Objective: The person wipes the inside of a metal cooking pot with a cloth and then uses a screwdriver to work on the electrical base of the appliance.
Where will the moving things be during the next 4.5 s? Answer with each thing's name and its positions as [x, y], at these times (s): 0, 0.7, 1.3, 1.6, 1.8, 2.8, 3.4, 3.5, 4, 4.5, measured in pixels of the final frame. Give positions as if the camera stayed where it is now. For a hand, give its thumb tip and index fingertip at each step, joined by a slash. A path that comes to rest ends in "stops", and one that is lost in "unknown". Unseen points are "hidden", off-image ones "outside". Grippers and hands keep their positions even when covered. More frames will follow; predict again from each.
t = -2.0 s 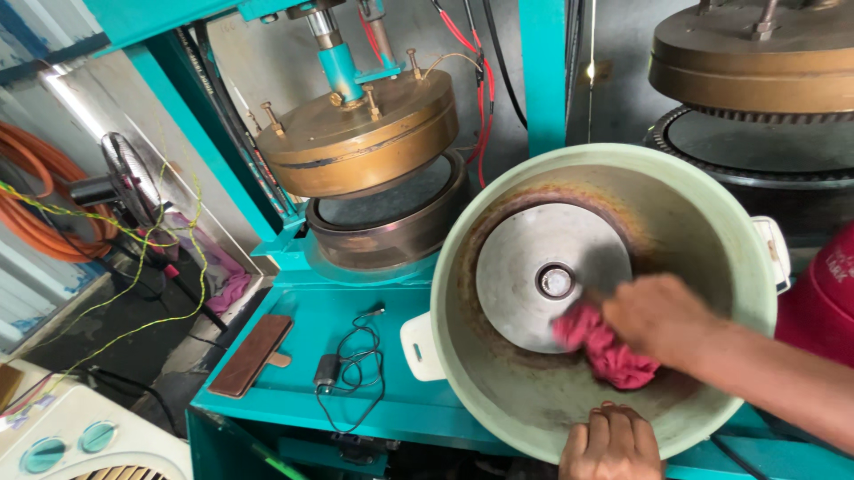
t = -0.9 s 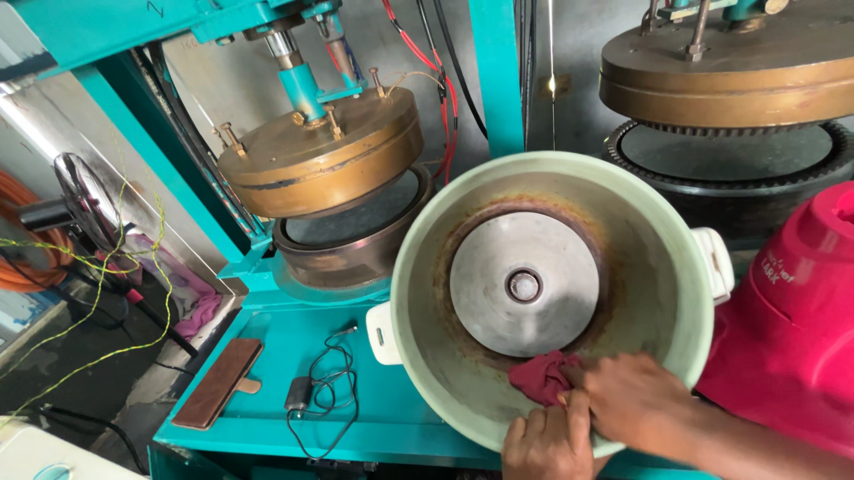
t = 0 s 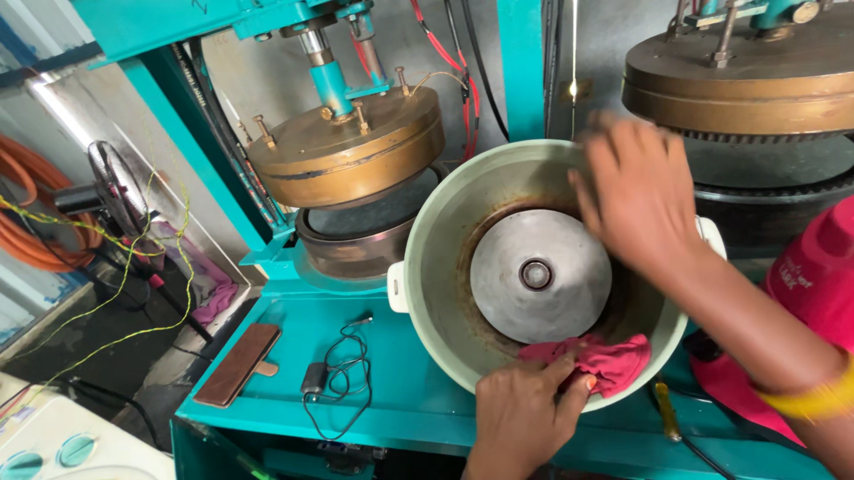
red cloth: [594, 363] [522, 282] [507, 168] [517, 189] [506, 198] [449, 270] [441, 294] [440, 297] [454, 335] [499, 368]
left hand: [588, 382]/[572, 355] [492, 194]/[490, 171] [571, 134]/[554, 144] [564, 134]/[538, 145] [544, 135]/[514, 148] [454, 209]/[423, 216] [429, 266]/[394, 244] [428, 275]/[394, 254] [438, 323]/[419, 340] [486, 374]/[477, 403]
right hand: [583, 180]/[593, 149] [562, 154]/[592, 154] [580, 171]/[594, 158] [572, 169]/[591, 157] [562, 170]/[590, 157] [560, 168]/[587, 155] [565, 172]/[592, 158] [564, 172]/[593, 160] [574, 169]/[609, 169] [577, 169]/[613, 167]

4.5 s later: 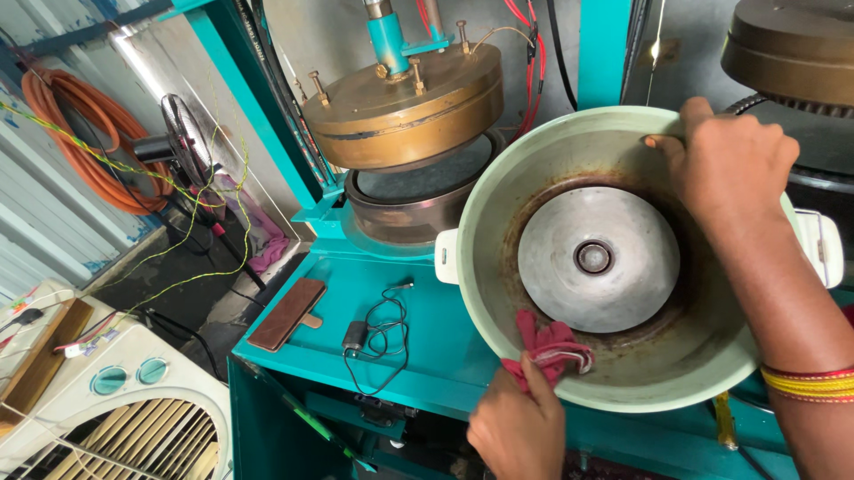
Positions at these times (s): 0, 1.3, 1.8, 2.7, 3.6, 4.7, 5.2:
pink rice cooker pot with pale green interior: [622, 259] [619, 259] [611, 258] [621, 262] [627, 265] [604, 262] [625, 271]
red cloth: [544, 351] [647, 380] [618, 343] [673, 172] [764, 184] [713, 369] [551, 220]
left hand: [529, 356]/[517, 383] [729, 421]/[686, 436] [552, 300]/[586, 298] [720, 410]/[645, 400] [739, 411]/[661, 411] [685, 402]/[653, 391] [707, 414]/[673, 397]
right hand: [657, 141]/[703, 140] [666, 146]/[714, 139] [601, 212]/[606, 188] [638, 90]/[673, 76] [752, 169]/[783, 146] [699, 386]/[747, 350] [552, 262]/[515, 233]

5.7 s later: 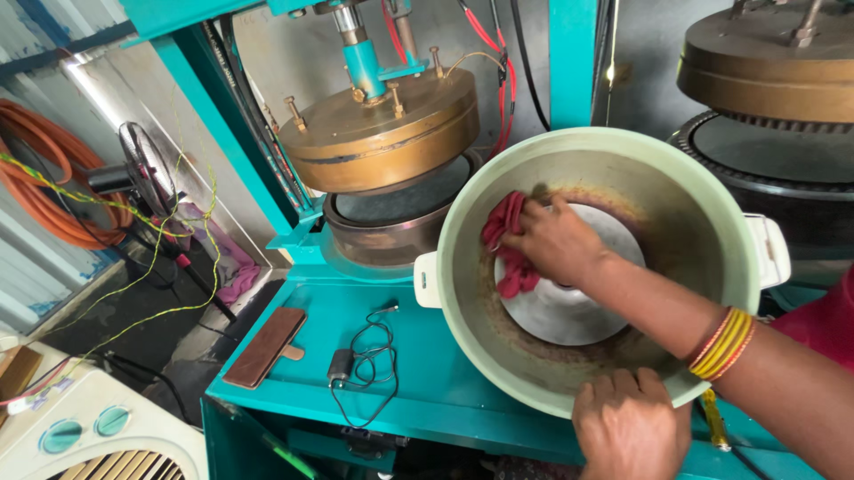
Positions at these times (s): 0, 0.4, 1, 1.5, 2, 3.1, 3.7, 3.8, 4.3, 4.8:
pink rice cooker pot with pale green interior: [596, 273] [603, 272] [598, 275] [600, 273] [596, 274] [595, 269] [598, 270] [596, 272] [620, 270] [605, 274]
red cloth: [510, 243] [584, 223] [616, 289] [515, 217] [513, 240] [577, 249] [565, 270] [571, 277] [575, 287] [555, 222]
left hand: [683, 391]/[646, 394] [682, 397]/[650, 394] [685, 406]/[653, 398] [681, 408]/[652, 401] [680, 411]/[652, 397] [674, 400]/[647, 396] [677, 403]/[647, 394] [677, 407]/[647, 395] stops
right hand: [534, 253]/[511, 239] [596, 221]/[598, 226] [614, 296]/[607, 291] [534, 219]/[547, 215] [550, 267]/[524, 252] [588, 226]/[593, 219] [576, 267]/[566, 255] [572, 276]/[567, 268] [569, 265]/[573, 255] [569, 258]/[562, 227]

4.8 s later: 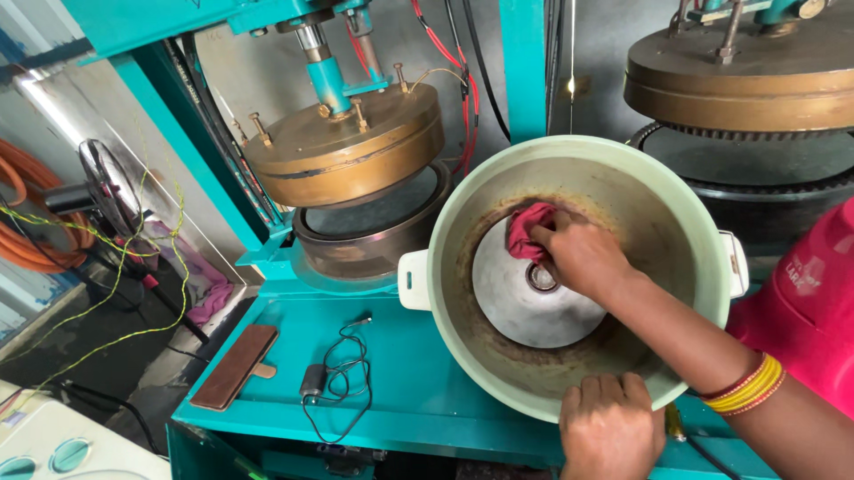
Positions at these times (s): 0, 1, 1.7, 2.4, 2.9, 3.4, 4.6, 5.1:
red cloth: [530, 231] [559, 210] [581, 221] [582, 218] [585, 221] [580, 221] [584, 268] [529, 313]
left hand: [651, 407]/[629, 400] [645, 405]/[628, 394] [635, 393]/[626, 389] [637, 397]/[625, 390] [649, 409]/[627, 398] [639, 402]/[626, 398] [653, 418]/[628, 400] [652, 413]/[631, 402]
right hand: [544, 265]/[537, 236] [558, 248]/[553, 224] [547, 281]/[551, 238] [546, 278]/[552, 234] [559, 271]/[551, 234] [541, 267]/[551, 240] [580, 285]/[581, 265] [556, 269]/[537, 266]

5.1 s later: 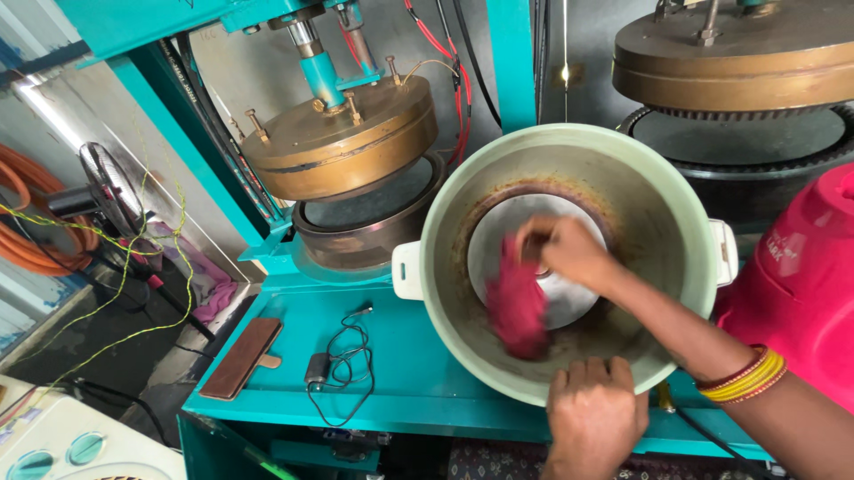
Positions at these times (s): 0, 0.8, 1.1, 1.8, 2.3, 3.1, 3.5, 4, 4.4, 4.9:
pink rice cooker pot with pale green interior: [567, 265] [565, 265] [560, 259] [549, 262] [551, 263] [543, 255] [539, 257] [556, 256] stops
red cloth: [516, 300] [512, 238] [527, 207] [519, 209] [578, 231] [585, 312] [563, 312] [477, 303] [374, 386] [411, 389]
left hand: [636, 391]/[615, 382] [636, 383]/[615, 375] [632, 382]/[608, 375] [636, 372]/[595, 374] [632, 375]/[597, 374] [629, 374]/[594, 356] [596, 367]/[550, 329] [446, 308]/[486, 285] [335, 386]/[339, 343] [479, 386]/[466, 368]
right hand: [541, 257]/[522, 255] [531, 266]/[518, 228] [533, 198]/[543, 152] [530, 150]/[542, 129] [644, 202]/[681, 188] [600, 334]/[612, 311] [585, 315]/[577, 287] [715, 336]/[732, 300] [653, 386]/[658, 371] [660, 389]/[665, 372]

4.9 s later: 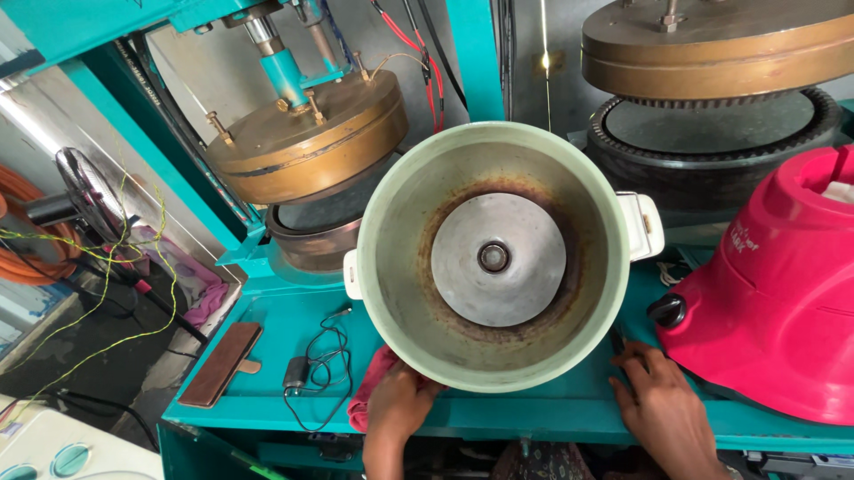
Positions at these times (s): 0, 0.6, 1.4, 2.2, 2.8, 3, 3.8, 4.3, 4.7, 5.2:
pink rice cooker pot with pale green interior: [492, 256] [492, 256] [499, 268] [537, 280] [518, 283] [505, 281] [504, 277] [514, 274] stops
yellow-handled screwdriver: [624, 349] [624, 349] hidden hidden hidden hidden [713, 362] [653, 393] [639, 362] [630, 365]
left hand: [442, 381]/[430, 363] [611, 377]/[547, 313] [548, 396]/[529, 365] [474, 408]/[456, 363] [597, 450]/[547, 360] [599, 374]/[585, 335] [526, 353]/[476, 292] [543, 356]/[497, 298] [551, 386]/[526, 327] [559, 370]/[532, 327]
right hand: [615, 380]/[620, 363] [620, 377]/[623, 359] [618, 376]/[621, 359] [629, 397]/[632, 375] [618, 399]/[622, 366] [620, 390]/[633, 363] [690, 406]/[694, 378] [644, 395]/[655, 367] [638, 363]/[649, 358] [635, 379]/[642, 363]

